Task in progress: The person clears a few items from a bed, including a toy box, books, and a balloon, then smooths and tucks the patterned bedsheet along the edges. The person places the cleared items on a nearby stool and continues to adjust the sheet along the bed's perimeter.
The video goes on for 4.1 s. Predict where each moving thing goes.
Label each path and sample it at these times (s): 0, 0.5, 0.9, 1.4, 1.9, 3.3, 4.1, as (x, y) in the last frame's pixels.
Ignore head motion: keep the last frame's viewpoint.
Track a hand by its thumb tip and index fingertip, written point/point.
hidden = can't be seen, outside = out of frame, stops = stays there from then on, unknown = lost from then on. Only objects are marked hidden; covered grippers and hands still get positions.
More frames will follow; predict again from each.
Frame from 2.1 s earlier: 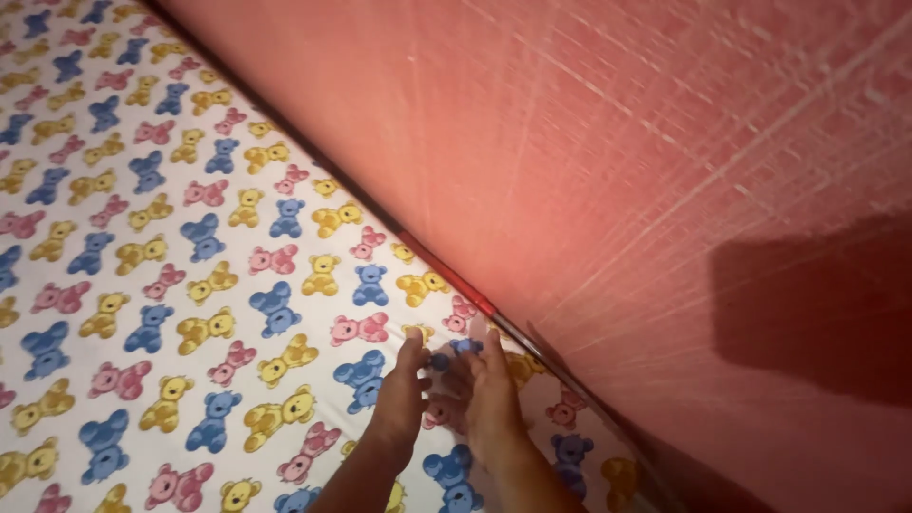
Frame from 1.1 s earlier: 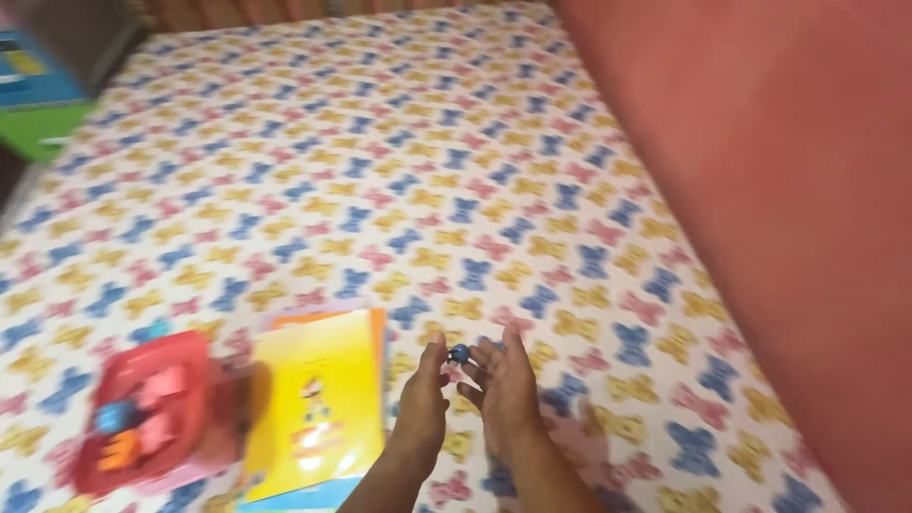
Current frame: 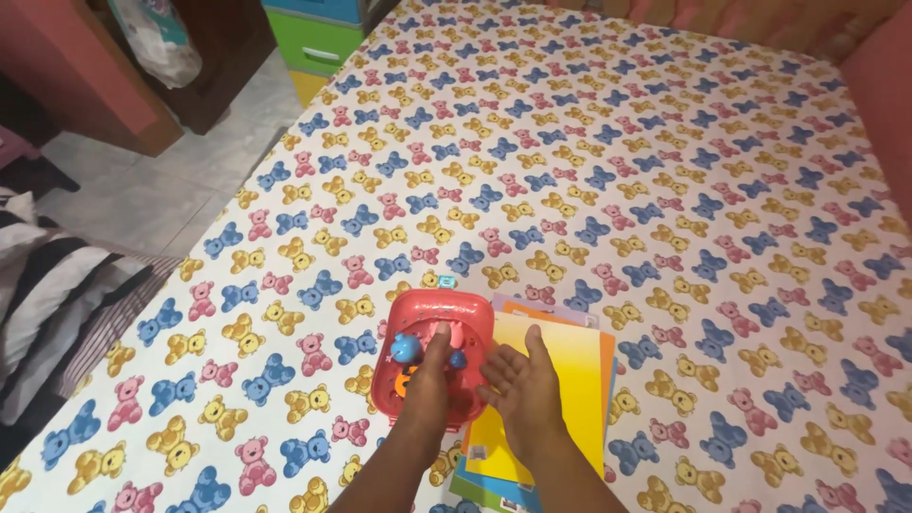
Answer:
small dark blue toy figure: (457, 361) (486, 392) (486, 392) hidden hidden hidden hidden
left hand: (438, 332)/(453, 345) (547, 328)/(546, 337) (810, 365)/(749, 364) outside outside outside outside
right hand: (537, 333)/(498, 348) (752, 368)/(664, 362) outside outside outside outside outside

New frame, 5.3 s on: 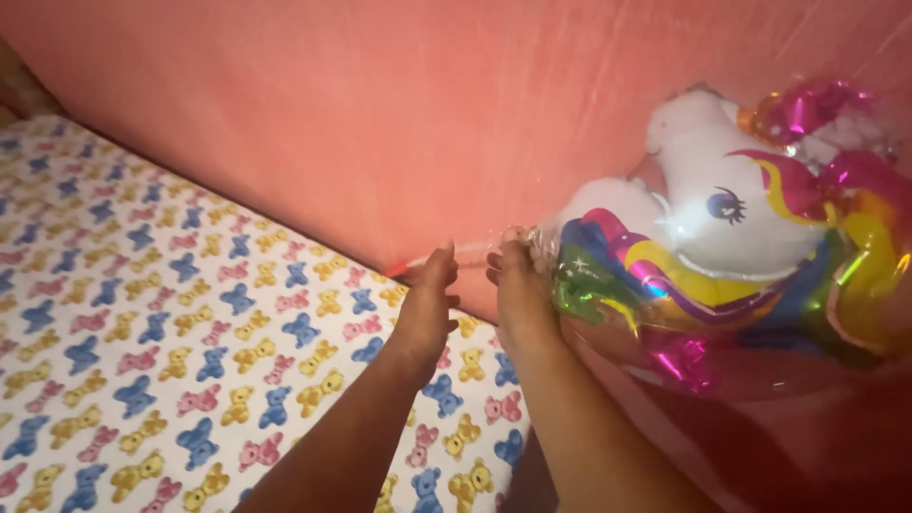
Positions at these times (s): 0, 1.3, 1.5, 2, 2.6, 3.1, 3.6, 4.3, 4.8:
unicorn balloon on a stick: (734, 242) outside outside hidden hidden hidden hidden hidden hidden
left hand: (442, 250)/(451, 264) (318, 235)/(317, 206) (248, 249)/(242, 220) outside/(12, 268) outside unknown
right hand: (512, 238)/(508, 235) (307, 142)/(316, 175) (204, 155)/(222, 190) outside outside unknown

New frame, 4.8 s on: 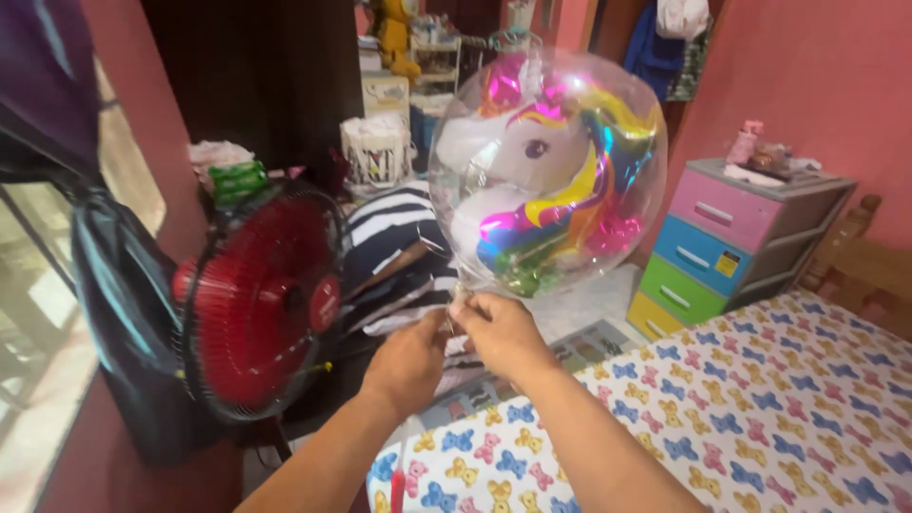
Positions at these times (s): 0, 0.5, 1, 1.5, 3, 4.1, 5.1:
unicorn balloon on a stick: (547, 171) (532, 171) (535, 156) (560, 188) (524, 295) (544, 269) (568, 304)
left hand: (442, 337)/(445, 316) (445, 295)/(446, 285) (468, 260)/(469, 258) (491, 267)/(491, 264) (509, 350)/(513, 348) (515, 332)/(512, 323) (578, 344)/(573, 334)
right hand: (454, 308)/(454, 319) (465, 282)/(475, 272) (502, 254)/(515, 256) (523, 241)/(538, 251) (519, 318)/(519, 312) (530, 318)/(542, 322) (628, 345)/(639, 349)

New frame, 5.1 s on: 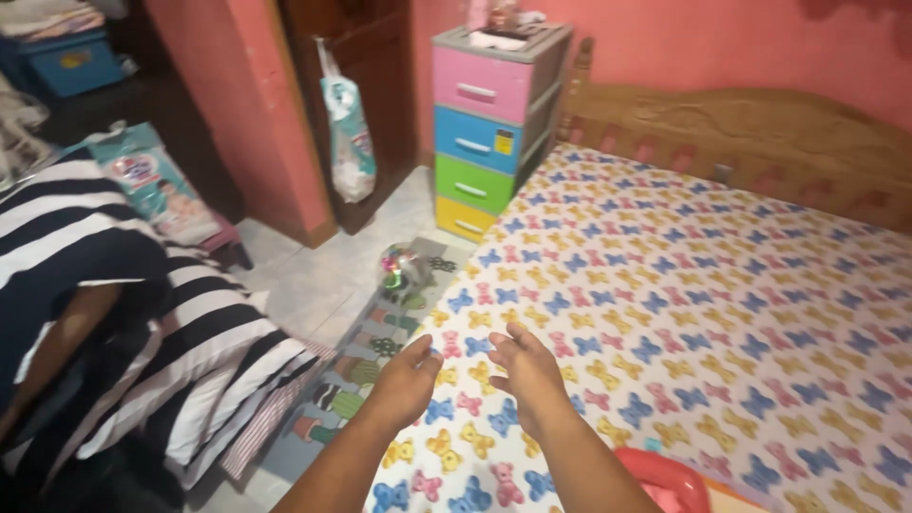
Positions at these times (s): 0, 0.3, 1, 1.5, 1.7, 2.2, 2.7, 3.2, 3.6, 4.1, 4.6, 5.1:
red and pink toy box: (661, 484) (661, 484) (661, 484) (661, 484) (661, 484) outside outside outside stops
stack of books with yellow Mickey Mouse cover: (734, 500) (734, 500) (734, 500) (734, 500) (734, 500) (734, 500) (734, 500) (734, 500) outside outside outside outside
purple coloring book: hidden hidden (764, 494) (764, 494) (764, 494) (764, 494) (764, 494) (764, 494) (774, 485) (795, 504) outside outside
left hand: (438, 357)/(427, 338) (524, 406)/(508, 381) outside/(574, 485) outside/(551, 485) (595, 502)/(554, 487) (590, 475)/(601, 484) (579, 496)/(576, 497) outside outside outside outside outside
right hand: (500, 339)/(509, 327) (593, 393)/(595, 373) outside/(687, 494) outside outside (705, 508)/(668, 504) outside/(671, 503) outside outside outside outside outside

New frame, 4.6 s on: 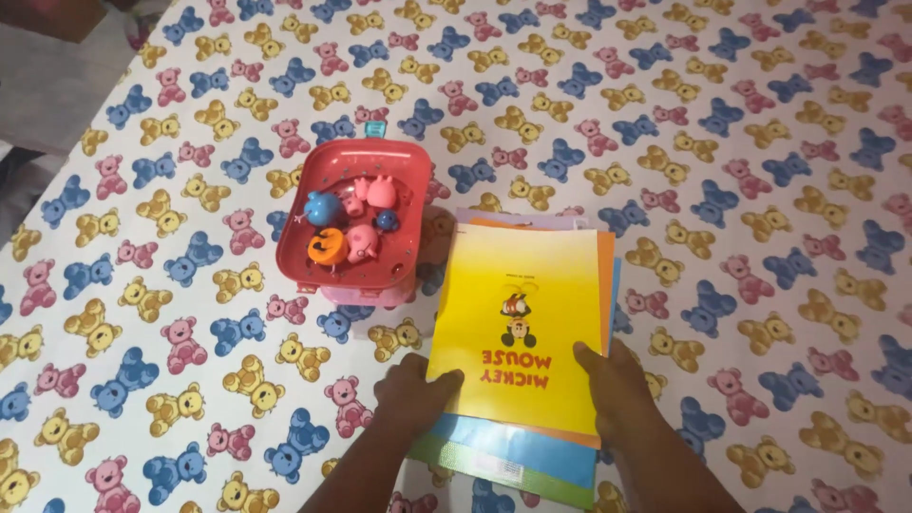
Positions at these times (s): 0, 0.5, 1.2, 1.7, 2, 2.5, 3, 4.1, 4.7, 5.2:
stack of books with yellow Mickey Mouse cover: (519, 328) (591, 282) hidden hidden hidden hidden hidden hidden hidden hidden
purple coloring book: (522, 219) (626, 79) hidden hidden hidden hidden hidden hidden hidden hidden
left hand: (460, 381)/(425, 371) (487, 338)/(481, 311) outside unknown
right hand: (577, 348)/(574, 342) (672, 309)/(663, 284) outside unknown

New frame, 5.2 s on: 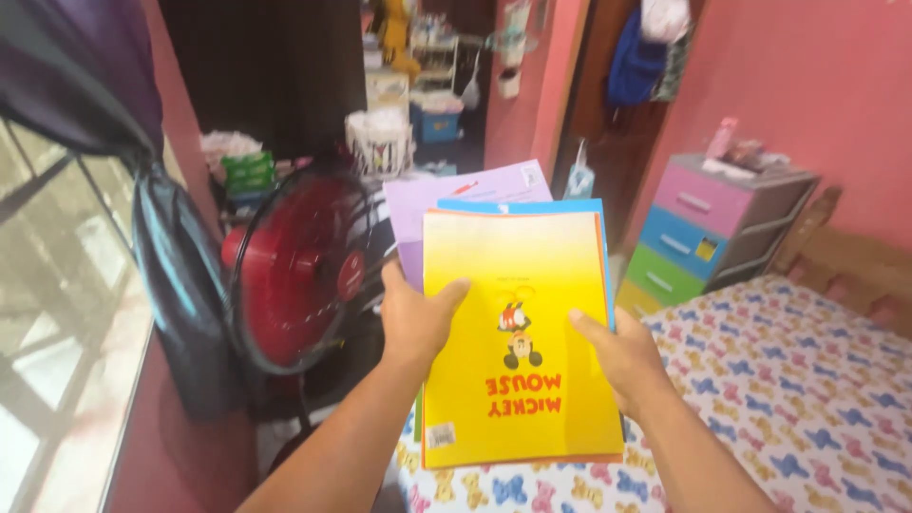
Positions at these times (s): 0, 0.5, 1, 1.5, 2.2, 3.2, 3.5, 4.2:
stack of books with yellow Mickey Mouse cover: (519, 336) (444, 412) (384, 508) outside outside outside outside outside
purple coloring book: (449, 197) (397, 284) (334, 394) (321, 473) outside (266, 511) outside outside
left hand: (462, 284)/(414, 267) (383, 373)/(344, 333) (328, 487)/(269, 459) outside outside outside/(244, 509) outside/(238, 508) outside
right hand: (577, 316)/(571, 312) (489, 374)/(492, 382) (424, 462)/(429, 470) outside outside outside outside outside

